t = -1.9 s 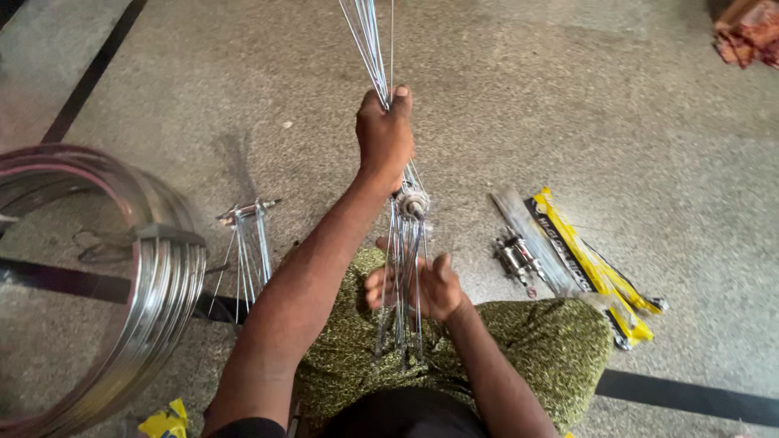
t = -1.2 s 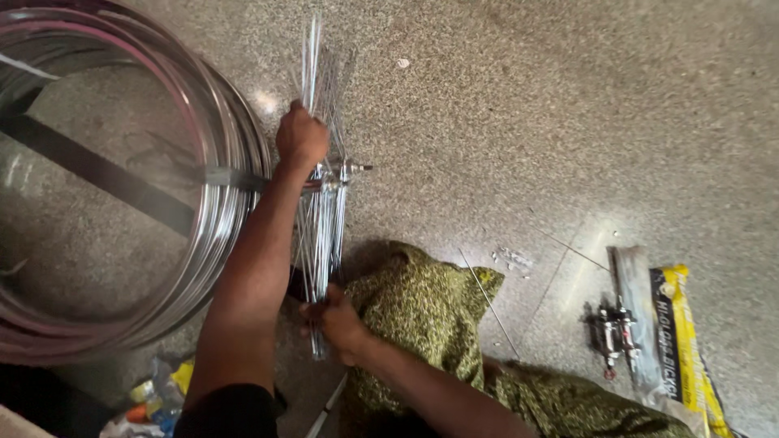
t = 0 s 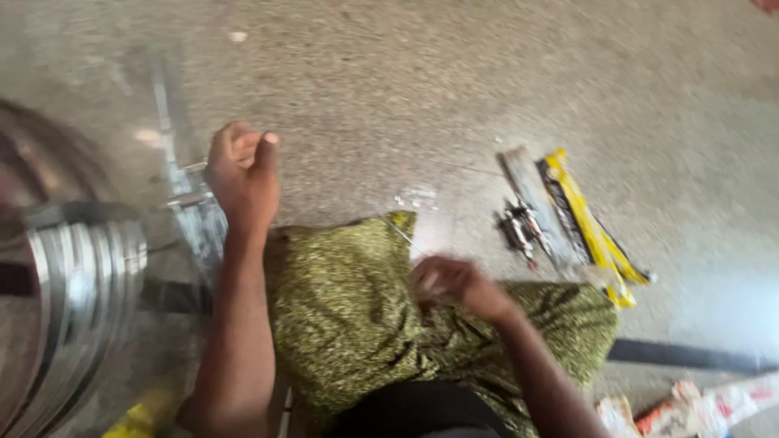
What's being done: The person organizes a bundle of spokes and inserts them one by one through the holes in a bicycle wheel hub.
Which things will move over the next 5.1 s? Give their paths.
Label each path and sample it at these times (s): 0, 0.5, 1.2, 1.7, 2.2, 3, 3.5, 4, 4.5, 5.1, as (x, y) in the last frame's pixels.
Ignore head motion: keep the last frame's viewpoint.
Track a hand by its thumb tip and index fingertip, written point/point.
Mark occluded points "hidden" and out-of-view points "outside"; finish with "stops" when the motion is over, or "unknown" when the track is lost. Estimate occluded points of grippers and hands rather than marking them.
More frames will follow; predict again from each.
single loose spoke: (404, 236) (421, 260) (470, 235) (505, 218) stops
clear plastic sleeve: (540, 213) (540, 213) (540, 213) (540, 213) (540, 213) (540, 213) (540, 213) (540, 213) (531, 192) (549, 197)
large bundle of silver spokes: (537, 207) (537, 207) (537, 207) (537, 207) (537, 207) (537, 207) (537, 207) (537, 207) (529, 189) (547, 195)
left hand: (272, 138)/(249, 127) (416, 169)/(414, 164) (414, 161)/(413, 160) (397, 224)/(405, 216) (425, 314)/(430, 313) (304, 133)/(307, 124) (381, 123)/(365, 118) (408, 162)/(398, 155) (457, 291)/(455, 271) (165, 380)/(156, 375)
right hand: (435, 283)/(422, 275) (445, 280)/(448, 272) (496, 250)/(493, 232) (449, 267)/(444, 257) (424, 273)/(417, 262) (478, 135)/(489, 130) (389, 189)/(387, 169) (555, 230)/(567, 220) (542, 219)/(547, 210) (553, 236)/(566, 226)

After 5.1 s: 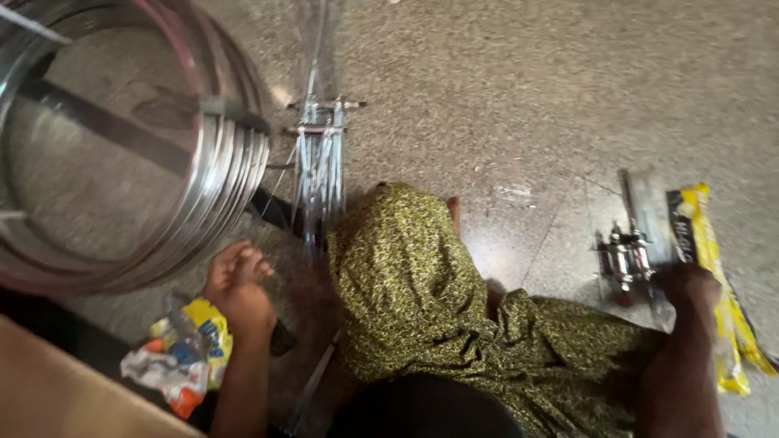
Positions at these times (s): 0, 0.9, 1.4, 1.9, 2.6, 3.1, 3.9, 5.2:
clear plastic sleeve: (652, 231) (563, 284) (533, 315) (504, 308) (597, 345) (642, 324) (615, 289) (578, 277)
large bundle of silver spokes: (651, 229) (565, 271) (537, 310) (506, 302) (586, 339) (614, 320) (603, 305) (575, 279)
left hand: (252, 253)/(247, 246) (575, 267)/(558, 243) (559, 325)/(554, 297) (532, 256)/(519, 257) (570, 336)/(599, 305) (621, 343)/(619, 320) (609, 326)/(600, 318) (584, 302)/(559, 311)
right hand: (642, 272)/(662, 267) (601, 323)/(584, 319) (609, 269)/(598, 250) (551, 345)/(541, 331) (634, 357)/(624, 354) (637, 321)/(631, 319) (637, 276)/(623, 272) (617, 231)/(612, 212)

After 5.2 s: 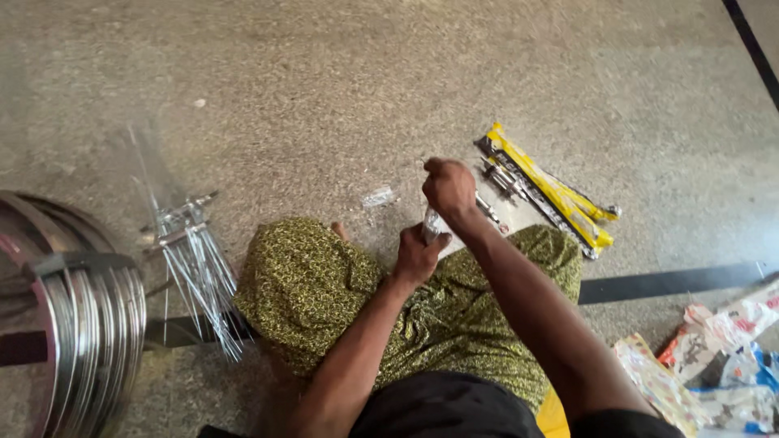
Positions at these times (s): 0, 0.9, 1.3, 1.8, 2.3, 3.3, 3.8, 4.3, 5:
clear plastic sleeve: (435, 223) (434, 202) (417, 193) (396, 224) (396, 275) (399, 279) (420, 303) (462, 317) (442, 300)
large bundle of silver spokes: (433, 225) (429, 191) (400, 179) (388, 185) (419, 218) (425, 225) (440, 225) (478, 221) (598, 209)
left hand: (446, 236)/(437, 254) (439, 205)/(435, 209) (405, 188)/(397, 194) (388, 172)/(395, 184) (428, 228)/(423, 222) (432, 228)/(435, 230) (430, 225)/(436, 231) (439, 253)/(438, 253) (426, 236)/(429, 233)
right hand: (434, 177)/(425, 167) (462, 122)/(449, 134) (409, 163)/(401, 180) (391, 237)/(385, 233) (432, 216)/(423, 203) (440, 204)/(441, 215) (450, 217)/(440, 202) (503, 176)/(496, 182) (703, 183)/(674, 189)

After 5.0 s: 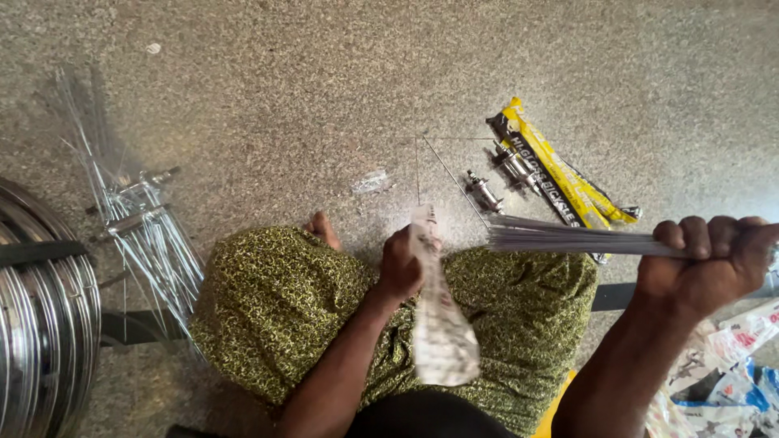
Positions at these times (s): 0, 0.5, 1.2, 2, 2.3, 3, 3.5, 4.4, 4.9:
clear plastic sleeve: (437, 310) (361, 257) (728, 249) (650, 266) stops
large bundle of silver spokes: (633, 245) (508, 231) (492, 232) (464, 217) (447, 213) (442, 203) (389, 177) (404, 184) (438, 204)
left hand: (426, 246)/(430, 242) (373, 225)/(390, 217) (730, 244)/(733, 231) (460, 254)/(459, 249) (439, 239)/(453, 237) (447, 237)/(448, 232) (408, 207)/(412, 195) (422, 214)/(430, 209) (438, 236)/(444, 231)
right hand: (775, 241)/(737, 243) (537, 208)/(537, 214) (463, 219)/(460, 220) (460, 181)/(452, 184) (450, 186)/(439, 173) (453, 189)/(444, 178) (421, 268)/(422, 258) (545, 307)/(543, 304) (449, 230)/(447, 225)

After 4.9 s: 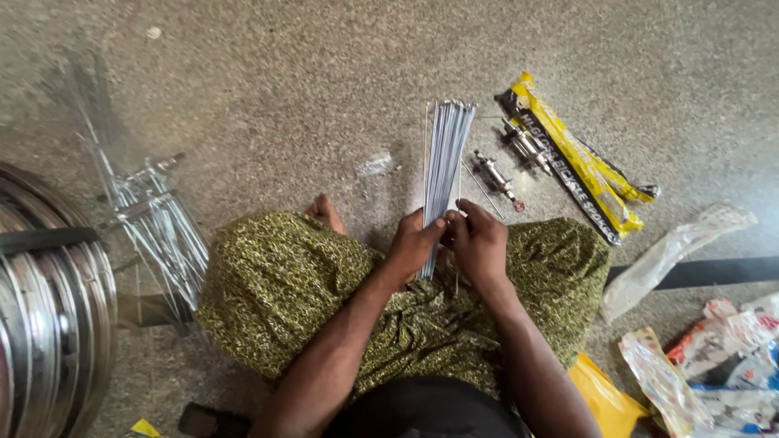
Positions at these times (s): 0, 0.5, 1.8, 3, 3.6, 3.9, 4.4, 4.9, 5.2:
large bundle of silver spokes: (442, 185) (417, 183) (363, 185) (461, 147) (444, 155) stops
slim chrome wheel hub: (493, 175) (493, 175) (493, 175) (493, 175) (493, 175) (503, 168) (396, 151) (407, 125) (408, 110)
left hand: (442, 218)/(449, 213) (417, 206)/(423, 204) (423, 191)/(424, 190) (434, 207)/(430, 211) (417, 203)/(420, 201) (427, 200)/(425, 185) (388, 123)/(394, 130) (408, 97)/(415, 103) (409, 93)/(415, 97)
right hand: (453, 213)/(451, 207) (430, 212)/(423, 204) (468, 160)/(461, 151) (444, 162)/(446, 167) (491, 160)/(491, 152) (491, 182)/(500, 177) (451, 159)/(467, 145) (449, 162)/(452, 164) (466, 153)/(465, 154)

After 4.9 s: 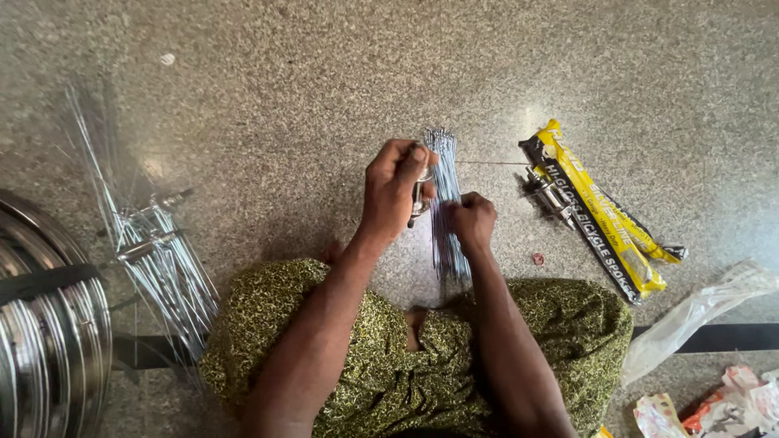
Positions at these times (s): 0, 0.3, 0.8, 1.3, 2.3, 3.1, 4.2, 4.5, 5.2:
slim chrome wheel hub: (417, 189) (388, 162) (336, 199) hidden hidden hidden hidden hidden hidden
small handful of silver spokes: hidden (470, 186) (496, 179) (609, 313) (662, 346) (657, 328) (658, 325) (661, 320) (644, 280)
left hand: (418, 152)/(425, 155) (421, 148)/(425, 148) (421, 151)/(431, 153) (459, 181)/(456, 169) (513, 234)/(514, 206) (508, 226)/(510, 204) (502, 220)/(510, 201) (502, 218)/(510, 200) (474, 195)/(465, 177)
right hand: (452, 203)/(455, 205) (471, 196)/(469, 196) (501, 184)/(491, 182) (573, 305)/(560, 296) (617, 298)/(595, 267) (577, 266)/(567, 246) (600, 284)/(581, 252) (608, 279)/(583, 253) (566, 237)/(550, 220)

